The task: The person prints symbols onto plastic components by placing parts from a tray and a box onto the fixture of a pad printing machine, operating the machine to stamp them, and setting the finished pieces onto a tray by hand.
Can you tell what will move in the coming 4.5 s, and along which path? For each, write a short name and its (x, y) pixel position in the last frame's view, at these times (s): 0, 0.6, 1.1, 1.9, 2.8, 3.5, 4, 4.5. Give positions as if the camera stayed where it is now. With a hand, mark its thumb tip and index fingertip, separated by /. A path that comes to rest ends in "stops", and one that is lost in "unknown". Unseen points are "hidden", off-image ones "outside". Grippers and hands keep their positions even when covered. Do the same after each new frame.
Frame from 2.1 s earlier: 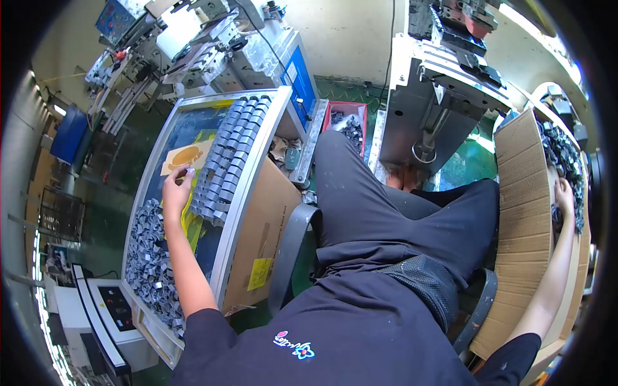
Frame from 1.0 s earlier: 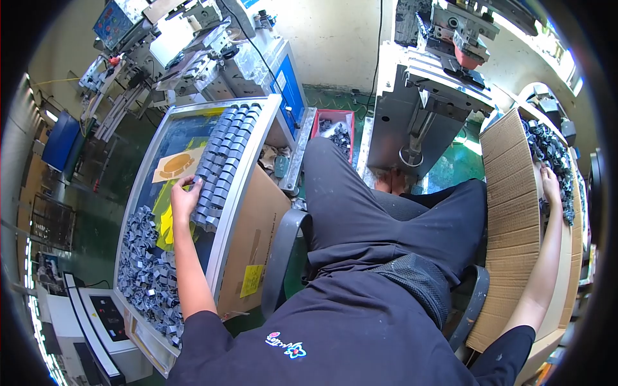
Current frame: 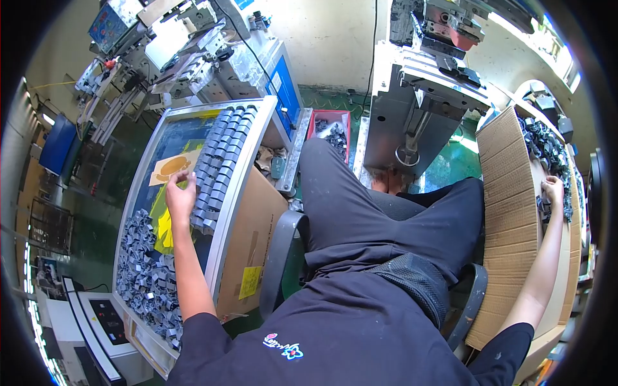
gray curved plastic part: (446, 64) (446, 64) (446, 64) (446, 64) (446, 64) (452, 66) (454, 60) (432, 45)
gray curved plastic part: hidden hidden hidden hidden (534, 129) (481, 79) (464, 67) (447, 65)
left hand: (192, 173)/(185, 174) (375, 132)/(393, 136) (453, 146)/(436, 169) (451, 52)/(445, 51) (450, 54)/(452, 54) (453, 56)/(453, 57) (467, 66)/(450, 55) (440, 43)/(430, 39)
right hand: (543, 180)/(548, 177) (551, 175)/(556, 182) (548, 166)/(554, 172) (536, 147)/(532, 137) (536, 130)/(538, 119) (488, 80)/(487, 75) (472, 71)/(472, 66) (461, 67)/(464, 65)

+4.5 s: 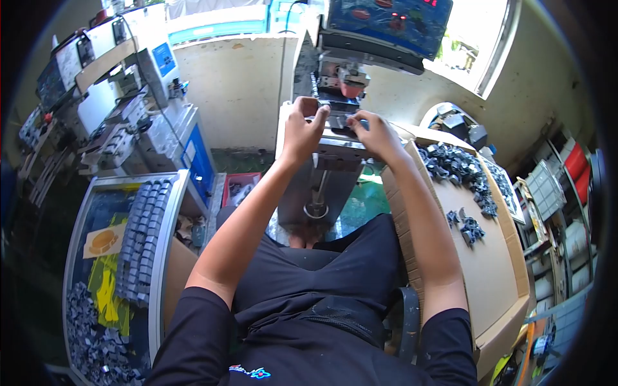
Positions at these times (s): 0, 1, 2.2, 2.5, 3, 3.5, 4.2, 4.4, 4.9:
gray curved plastic part: (324, 107) (120, 264) hidden hidden hidden hidden hidden hidden hidden
gray curved plastic part: (341, 122) (341, 121) (341, 121) (341, 121) (341, 121) (343, 121) (340, 107) (339, 105) (240, 157)
gray curved plastic part: hidden hidden hidden hidden (444, 170) (461, 163) (356, 122) (350, 119) (341, 122)
left hand: (328, 108)/(320, 105) (122, 267)/(116, 262) (116, 237)/(114, 235) (214, 164)/(214, 160) (322, 99)/(323, 97) (348, 121)/(344, 114) (345, 105)/(334, 107) (344, 105)/(333, 107) (232, 160)/(239, 153)
right hand: (352, 122)/(355, 119) (351, 153)/(358, 127) (444, 168)/(449, 161) (435, 179)/(443, 169) (444, 168)/(447, 164) (458, 160)/(461, 156) (365, 126)/(364, 121) (355, 121)/(354, 116) (429, 126)/(420, 121)

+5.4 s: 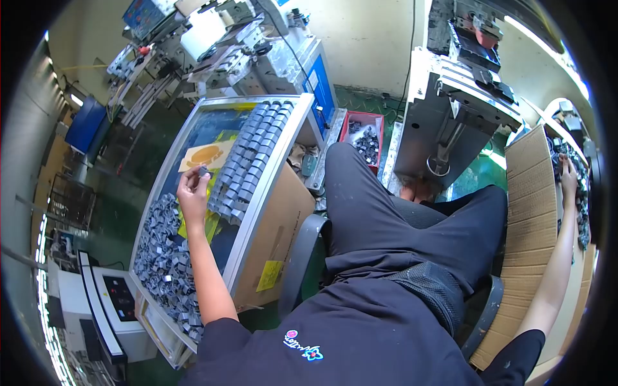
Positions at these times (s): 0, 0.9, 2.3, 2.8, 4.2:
gray curved plastic part: (203, 171) (214, 192) hidden hidden hidden
gray curved plastic part: (483, 76) (483, 76) (483, 76) (483, 76) (481, 50)
gray curved plastic part: hidden hidden hidden (572, 172) (485, 78)
left hand: (206, 173)/(200, 167) (221, 190)/(214, 187) (261, 115)/(260, 110) (484, 88)/(470, 62) (487, 52)/(474, 51)
right hand: (564, 155)/(560, 154) (563, 152)/(558, 153) (561, 179)/(564, 177) (573, 173)/(577, 163) (498, 83)/(497, 79)

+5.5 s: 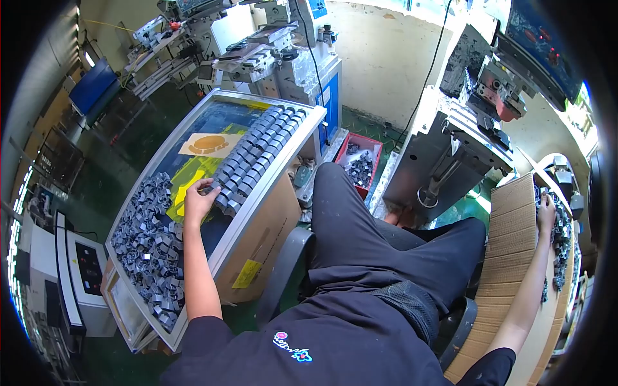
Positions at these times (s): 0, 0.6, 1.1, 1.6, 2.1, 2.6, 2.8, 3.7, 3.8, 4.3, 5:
gray curved plastic part: (487, 124) (487, 124) (487, 124) (487, 124) (487, 124) (486, 124) (487, 124) (483, 104) stops
gray curved plastic part: hidden hidden hidden hidden hidden (553, 193) (540, 163) (491, 122) (490, 123) stops
left hand: (218, 189)/(211, 181) (221, 187)/(214, 179) (205, 176)/(204, 175) (215, 161)/(214, 159) (460, 121)/(462, 113) (502, 135)/(494, 118) (501, 133)/(496, 120) (492, 107)/(480, 100) stops
right hand: (544, 191)/(545, 194) (543, 190)/(543, 193) (545, 213)/(549, 214) (547, 210)/(548, 215) (541, 208)/(542, 210) (554, 191)/(557, 188) (545, 162)/(543, 158) (497, 118)/(498, 120) (497, 117)/(497, 121) (492, 122)/(506, 124) (492, 121)/(499, 129)

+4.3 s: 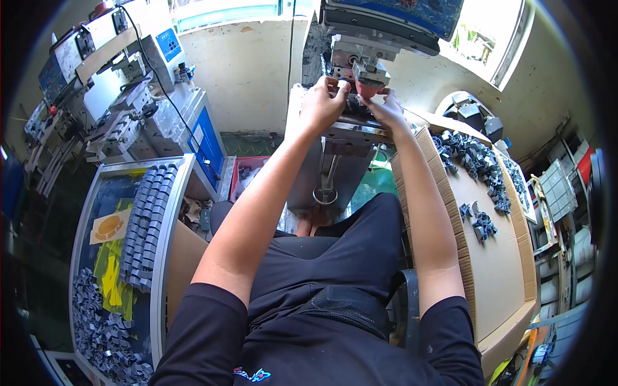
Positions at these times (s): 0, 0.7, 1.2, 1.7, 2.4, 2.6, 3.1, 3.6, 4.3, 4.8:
gray curved plastic part: (343, 85) (342, 85) (341, 85) (340, 84) (354, 89) (350, 88) (193, 198) (110, 239) (120, 271) (123, 273)
left hand: (348, 85)/(336, 85) (349, 86)/(335, 84) (349, 85)/(334, 84) (346, 84)/(332, 84) (362, 93)/(356, 90) (356, 91)/(351, 89) (200, 209)/(187, 192) (109, 250)/(108, 237) (122, 274)/(116, 270) (124, 274)/(118, 270)
right hand: (359, 99)/(378, 93) (359, 97)/(372, 101) (360, 94)/(373, 100) (471, 146)/(476, 147) (501, 211)/(509, 210) (498, 211)/(506, 206) (500, 209)/(504, 205) stops

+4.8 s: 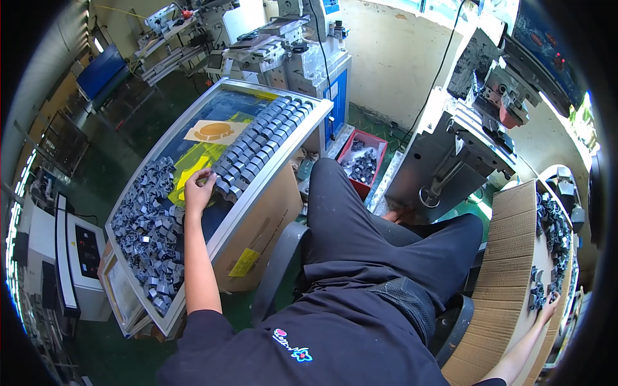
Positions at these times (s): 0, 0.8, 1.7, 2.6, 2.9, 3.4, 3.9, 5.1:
gray curved plastic part: (491, 125) (491, 125) (491, 125) (491, 125) (490, 127) (491, 127) (493, 131) (484, 110)
gray curved plastic part: hidden hidden (553, 303) (567, 206) (551, 130) (521, 130) (520, 135) (503, 131)
left hand: (214, 175)/(209, 169) (226, 147)/(227, 145) outside (506, 132)/(502, 124) (512, 142)/(498, 118) (509, 147)/(494, 116) (508, 148)/(498, 125) (487, 116)/(490, 111)
right hand: (553, 292)/(557, 290) (559, 294)/(556, 299) (554, 294)/(554, 297) (563, 209)/(566, 206) (548, 129)/(552, 124) (520, 124)/(523, 128) (520, 129)/(522, 132) (505, 131)/(508, 131)

